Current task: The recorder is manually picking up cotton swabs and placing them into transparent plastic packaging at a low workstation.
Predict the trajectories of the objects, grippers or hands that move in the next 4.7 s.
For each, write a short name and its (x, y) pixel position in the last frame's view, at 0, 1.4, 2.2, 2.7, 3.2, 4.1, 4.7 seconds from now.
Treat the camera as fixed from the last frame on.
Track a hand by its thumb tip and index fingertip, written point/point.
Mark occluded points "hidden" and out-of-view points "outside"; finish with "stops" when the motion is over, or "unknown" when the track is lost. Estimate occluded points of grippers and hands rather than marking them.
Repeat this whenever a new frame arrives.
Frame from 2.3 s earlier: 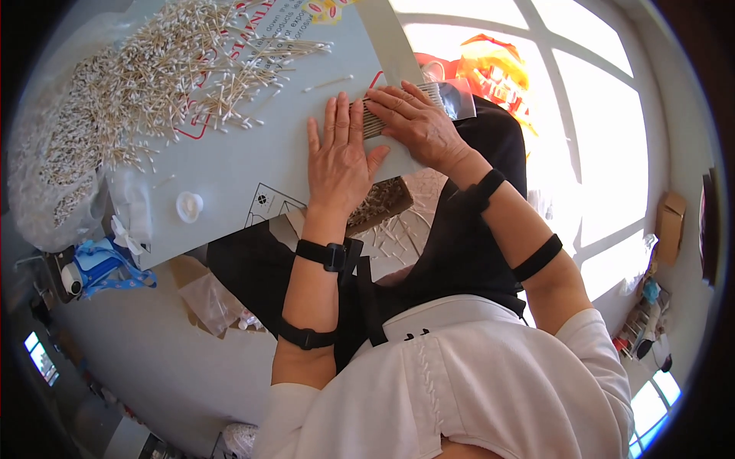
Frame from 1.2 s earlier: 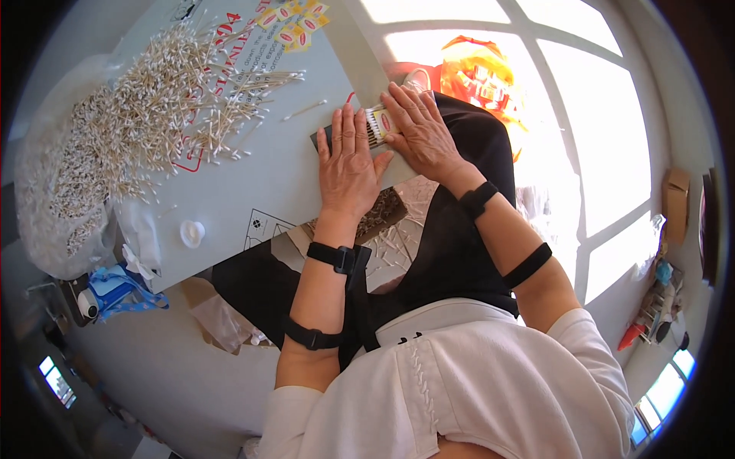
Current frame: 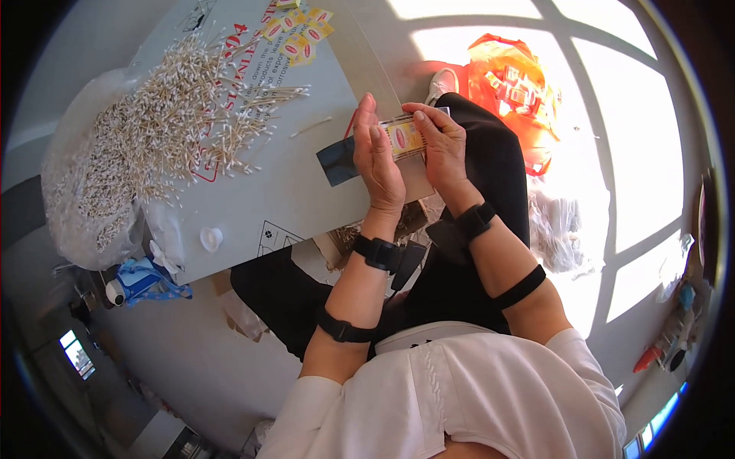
left hand: (370, 128)/(366, 97) (258, 166)/(252, 149) (297, 180)/(297, 177) (255, 184)/(250, 164) (256, 176)/(246, 158) (276, 170)/(270, 163) (270, 170)/(263, 170)
right hand: (416, 114)/(407, 107) (285, 155)/(284, 150) (344, 146)/(343, 142) (295, 171)/(295, 150) (312, 140)/(311, 133) (303, 144)/(297, 138) (298, 140)/(294, 133)

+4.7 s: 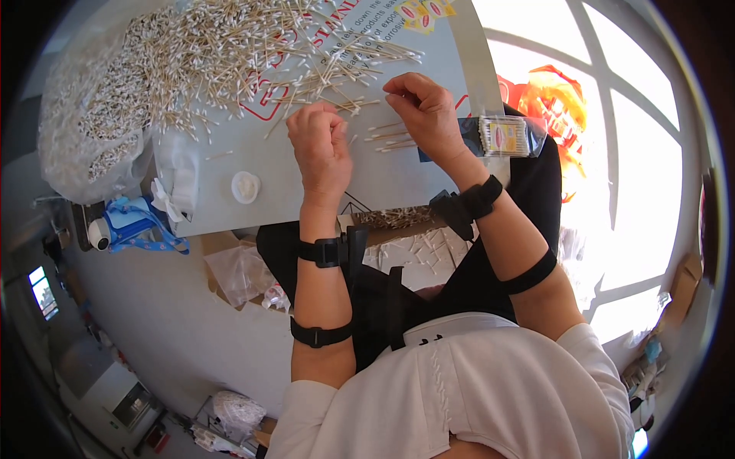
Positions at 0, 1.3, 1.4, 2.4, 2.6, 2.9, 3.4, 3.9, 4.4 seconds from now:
row of cotton swabs: (392, 138) (392, 138) (392, 138) (392, 138) (392, 138) (392, 138) (392, 138) (393, 137) (396, 107)
left hand: (345, 125)/(340, 122) (375, 159)/(370, 163) (375, 159)/(370, 163) (383, 162)/(377, 168) (384, 172)/(378, 174) (382, 184)/(375, 184) (376, 179)/(368, 171) (311, 142)/(305, 133) (325, 147)/(319, 134)
right hand: (387, 103)/(385, 95) (381, 148)/(387, 147) (381, 148)/(387, 147) (386, 149)/(391, 149) (396, 150)/(398, 153) (400, 148)/(394, 150) (406, 148)/(395, 148) (397, 147)/(397, 126) (404, 111)/(408, 103)

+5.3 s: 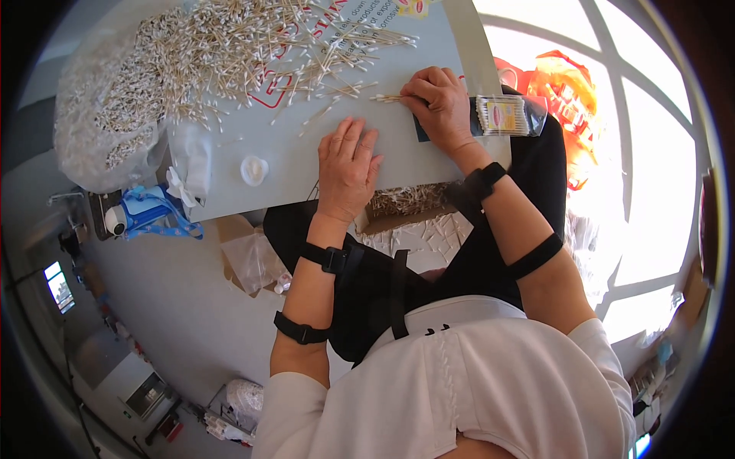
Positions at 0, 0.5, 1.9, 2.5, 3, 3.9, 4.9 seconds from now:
row of cotton swabs: (397, 99) (391, 133) (399, 123) (401, 119) (397, 111) (409, 113) (404, 112)
left hand: (372, 158)/(367, 127) (340, 123)/(337, 112) (372, 103)/(372, 94) (416, 132)/(380, 85) (376, 109)/(355, 84) (423, 136)/(404, 90) (394, 122)/(375, 87)
right hand: (405, 100)/(407, 95) (401, 135)/(402, 129) (421, 103)/(417, 91) (442, 101)/(439, 95) (437, 85)/(430, 72) (431, 93)/(427, 84) (430, 91)/(432, 90)

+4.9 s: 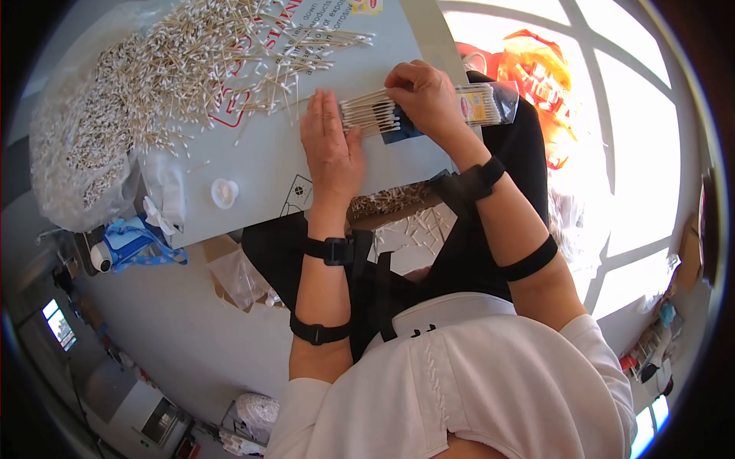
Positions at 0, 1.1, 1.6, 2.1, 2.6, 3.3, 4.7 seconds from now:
left hand: (359, 125)/(335, 91) (337, 113)/(334, 105) (335, 122)/(331, 115) (352, 146)/(344, 128) (358, 147)/(351, 131) (359, 143)/(353, 132) (391, 139)/(360, 93)
right hand: (393, 88)/(395, 87) (388, 99)/(389, 99) (396, 98)/(394, 98) (394, 123)/(396, 122) (396, 127)/(400, 126) (404, 126)/(406, 124) (422, 86)/(408, 70)

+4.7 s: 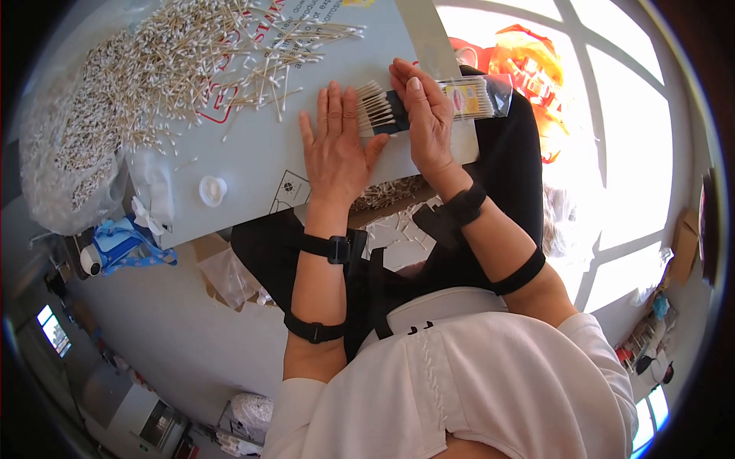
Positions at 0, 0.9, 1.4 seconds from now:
left hand: (382, 132)/(350, 87) (332, 86)/(325, 60) (372, 133)/(332, 89)
right hand: (414, 79)/(399, 62) (396, 79)/(387, 61) (417, 93)/(413, 82)

